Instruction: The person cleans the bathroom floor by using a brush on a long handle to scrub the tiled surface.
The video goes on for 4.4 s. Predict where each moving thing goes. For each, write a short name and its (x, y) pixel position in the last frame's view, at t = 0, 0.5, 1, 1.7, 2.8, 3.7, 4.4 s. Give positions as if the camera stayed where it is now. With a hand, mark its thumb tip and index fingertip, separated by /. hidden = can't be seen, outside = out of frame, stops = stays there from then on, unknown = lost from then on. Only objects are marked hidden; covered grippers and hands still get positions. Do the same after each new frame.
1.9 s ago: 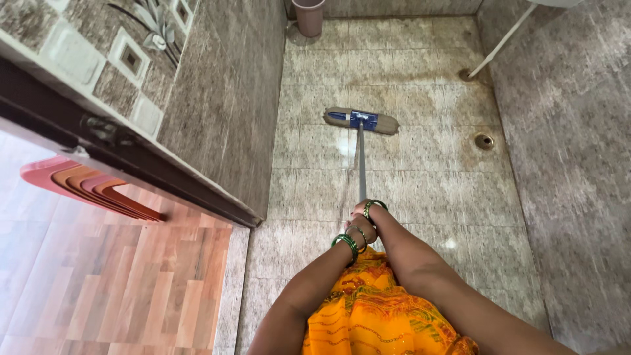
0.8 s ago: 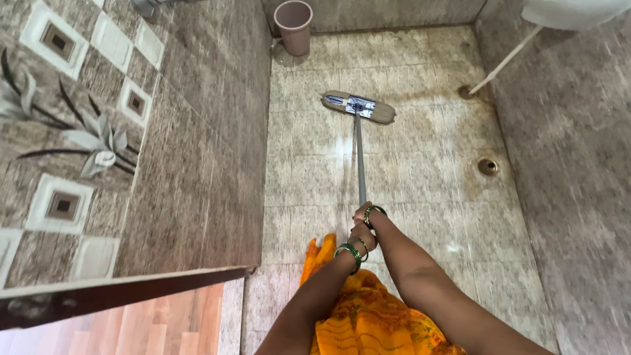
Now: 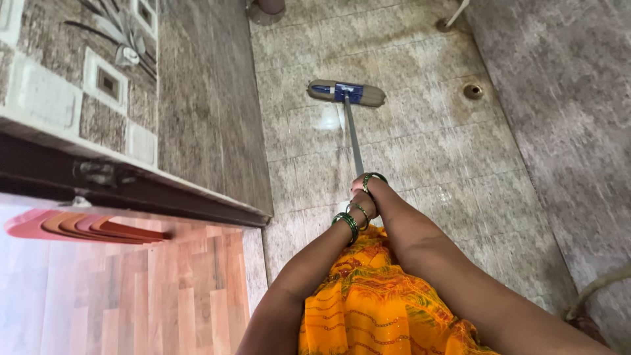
long-handled floor brush with blue and gray head: (348, 106) (356, 65) (357, 32) (344, 89) (367, 27) (353, 71) (352, 49)
left hand: (375, 213)/(370, 208) (378, 167)/(373, 164) (382, 138)/(373, 130) (355, 197)/(347, 184) (385, 127)/(372, 119) (381, 177)/(368, 168) (393, 141)/(379, 135)
right hand: (350, 193)/(356, 203) (352, 157)/(358, 167) (355, 124)/(362, 132) (330, 181)/(336, 189) (361, 120)/(365, 129) (358, 163)/(363, 167) (361, 134)/(367, 139)

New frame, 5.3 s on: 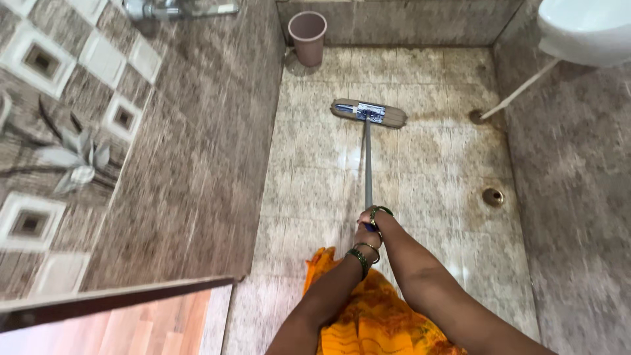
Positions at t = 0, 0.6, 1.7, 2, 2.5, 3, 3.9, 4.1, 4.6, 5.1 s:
long-handled floor brush with blue and gray head: (368, 127) (355, 181) (370, 85) (368, 118) (363, 174) (376, 140) (389, 108) (389, 138) (385, 182) (402, 142)
left hand: (381, 230)/(368, 221) (389, 293)/(377, 279) (396, 196)/(384, 185) (390, 230)/(380, 217) (384, 283)/(378, 268) (391, 245)/(387, 235) (397, 214)/(393, 208) (397, 244)/(392, 237) (401, 289)/(398, 280) (416, 245)/(411, 238)
right hand: (352, 216)/(358, 224) (360, 258)/(366, 266) (362, 177)/(369, 189) (358, 209)/(365, 220) (353, 259)/(359, 268) (360, 222)/(367, 232) (379, 203)/(384, 213) (375, 233)/(381, 241) (373, 267)/(378, 275) (389, 228)/(394, 236)

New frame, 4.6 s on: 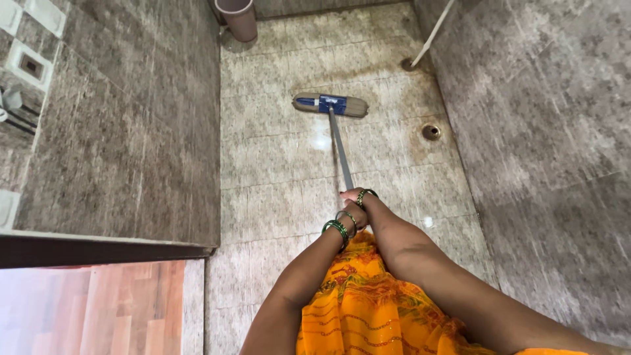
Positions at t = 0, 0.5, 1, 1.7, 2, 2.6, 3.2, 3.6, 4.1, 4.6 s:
long-handled floor brush with blue and gray head: (333, 118) (342, 82) (346, 54) (345, 112) (342, 126) (347, 96) (345, 115) (333, 174) (327, 173) (340, 131)
left hand: (365, 213)/(362, 207) (372, 173)/(368, 171) (374, 144)/(367, 144) (366, 212)/(363, 211) (362, 238)/(360, 238) (382, 207)/(369, 196) (381, 229)/(356, 216) (358, 292)/(340, 280) (361, 296)/(344, 283) (369, 238)/(349, 229)
right hand: (336, 198)/(344, 206) (345, 161)/(352, 170) (353, 138)/(360, 148) (337, 201)/(345, 208) (335, 212)/(343, 219) (346, 185)/(357, 191) (343, 208)/(355, 215) (324, 271)/(334, 276) (327, 276)/(334, 278) (335, 224)/(340, 225)

